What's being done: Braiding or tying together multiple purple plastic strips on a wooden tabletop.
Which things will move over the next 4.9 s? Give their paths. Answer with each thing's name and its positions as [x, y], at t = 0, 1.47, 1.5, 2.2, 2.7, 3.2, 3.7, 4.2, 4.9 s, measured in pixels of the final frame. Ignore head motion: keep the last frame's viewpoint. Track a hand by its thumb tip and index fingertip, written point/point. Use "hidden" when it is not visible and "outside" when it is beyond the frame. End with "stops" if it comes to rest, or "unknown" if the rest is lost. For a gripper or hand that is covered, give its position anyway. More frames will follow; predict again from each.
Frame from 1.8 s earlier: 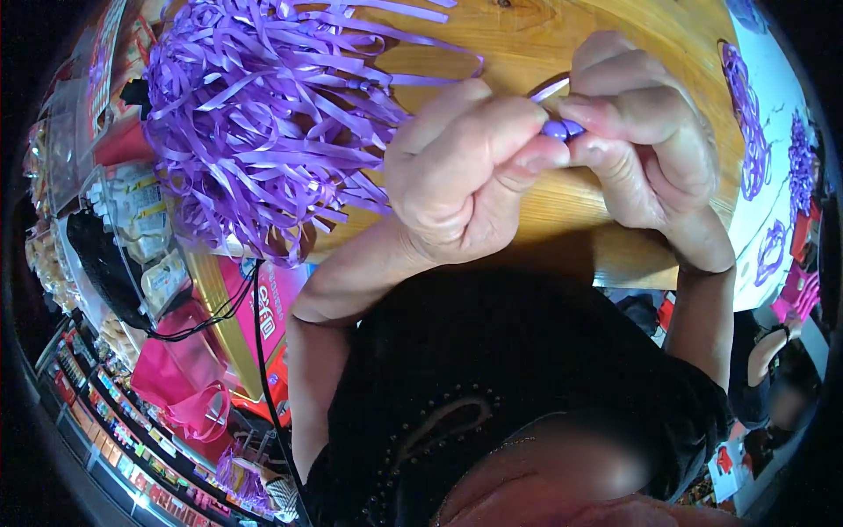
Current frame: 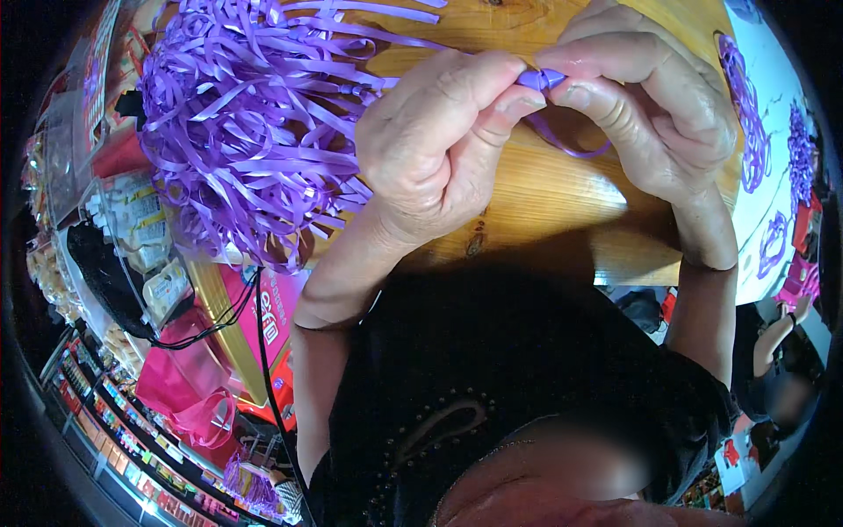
purple ribbon lanyard with clasp: [540, 80] [543, 69] [538, 68] [537, 63] [534, 65] [534, 48] [537, 47] [535, 85] [555, 116]
left hand: [537, 96]/[518, 67] [524, 91]/[519, 59] [520, 86]/[512, 56] [528, 77]/[512, 49] [528, 79]/[515, 60] [519, 73]/[516, 64] [521, 72]/[510, 52] [509, 82]/[495, 41] [503, 76]/[504, 56]
right hand: [560, 91]/[549, 59] [563, 100]/[548, 22] [559, 105]/[539, 25] [574, 84]/[560, 31] [576, 71]/[555, 25] [564, 58]/[526, 15] [572, 63]/[545, 23] [566, 40]/[545, 12] [555, 78]/[535, 14]

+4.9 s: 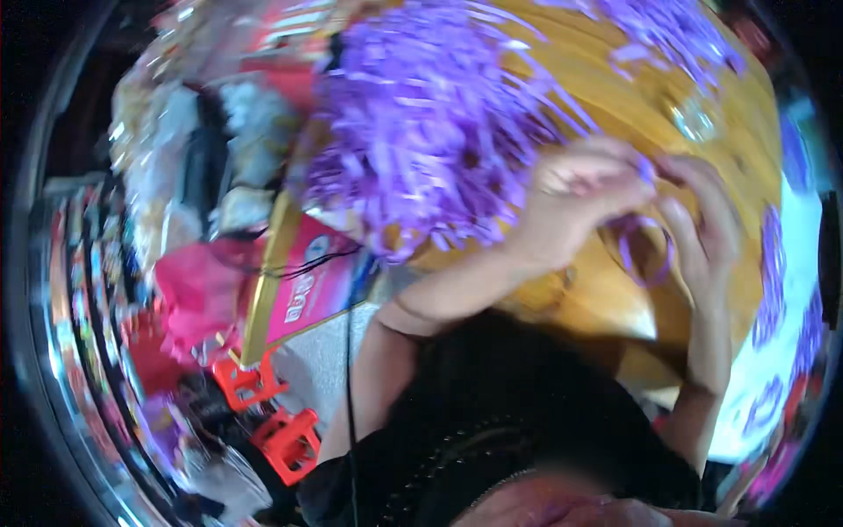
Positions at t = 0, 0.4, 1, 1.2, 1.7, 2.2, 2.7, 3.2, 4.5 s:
purple ribbon lanyard with clasp: [644, 224] [637, 263] [628, 223] [617, 231] [626, 236] [648, 194] [644, 185] [638, 193] [635, 201]
left hand: [627, 193]/[631, 182] [644, 236]/[641, 234] [619, 155]/[610, 146] [580, 129]/[577, 100] [626, 184]/[632, 162] [633, 194]/[640, 175] [626, 189]/[631, 173] [630, 199]/[627, 184] [627, 206]/[629, 188]
right hand: [650, 203]/[652, 165] [648, 255]/[652, 208] [734, 240]/[735, 224] [759, 237]/[758, 218] [677, 207]/[685, 186] [667, 209]/[663, 178] [659, 201]/[659, 177] [661, 206]/[656, 181] [655, 212]/[651, 188]

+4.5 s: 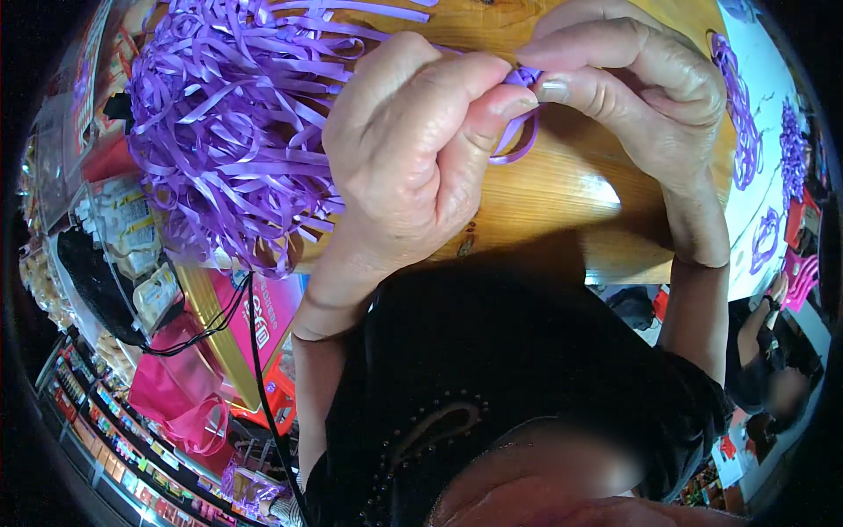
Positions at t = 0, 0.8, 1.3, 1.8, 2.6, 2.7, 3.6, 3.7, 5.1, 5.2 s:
purple ribbon lanyard with clasp: [522, 79] [522, 91] [542, 108] [552, 116] [533, 115] [534, 89] [508, 67] [505, 66] stops
left hand: [512, 91]/[503, 61] [507, 108]/[515, 75] [515, 125]/[526, 93] [533, 139]/[541, 110] [527, 105]/[519, 80] [521, 99]/[515, 69] [482, 76]/[478, 37] [480, 76]/[480, 39] [475, 74]/[475, 58] [478, 76]/[475, 59]
right hand: [568, 88]/[544, 49] [568, 101]/[553, 69] [565, 125]/[571, 112] [571, 127]/[569, 122] [575, 89]/[556, 60] [573, 88]/[556, 58] [552, 82]/[519, 38] [545, 82]/[516, 44] [542, 76]/[519, 45] [539, 76]/[516, 46]

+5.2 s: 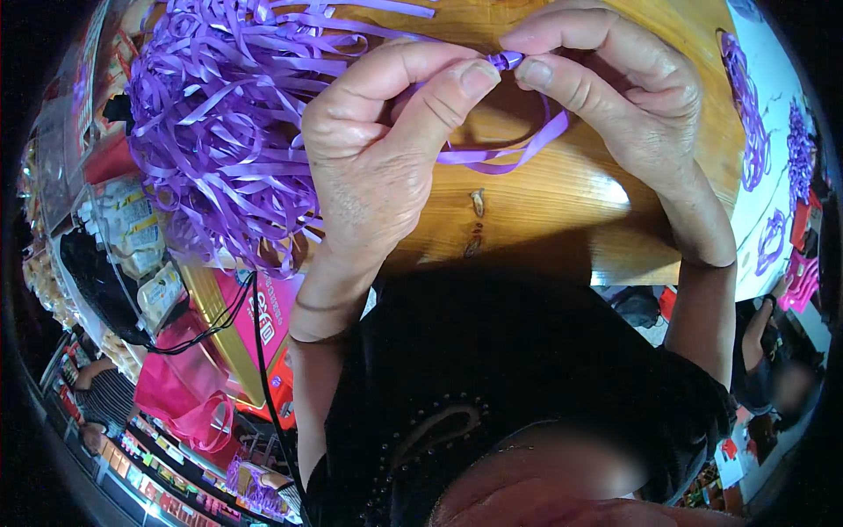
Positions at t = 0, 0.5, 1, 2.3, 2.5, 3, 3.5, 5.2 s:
purple ribbon lanyard with clasp: [504, 63] [509, 72] [519, 82] [545, 143] [525, 138] [510, 100] [495, 78] [498, 144]
left hand: [482, 77]/[479, 60] [488, 87]/[485, 62] [499, 96]/[497, 74] [524, 169]/[524, 131] [508, 179]/[508, 146] [502, 121]/[494, 95] [476, 94]/[470, 85] [480, 146]/[487, 114]
right hand: [545, 77]/[521, 45] [540, 82]/[519, 56] [551, 96]/[533, 71] [574, 168]/[559, 129] [564, 184]/[536, 147] [528, 130]/[493, 46] [520, 133]/[500, 18] [533, 138]/[518, 105]

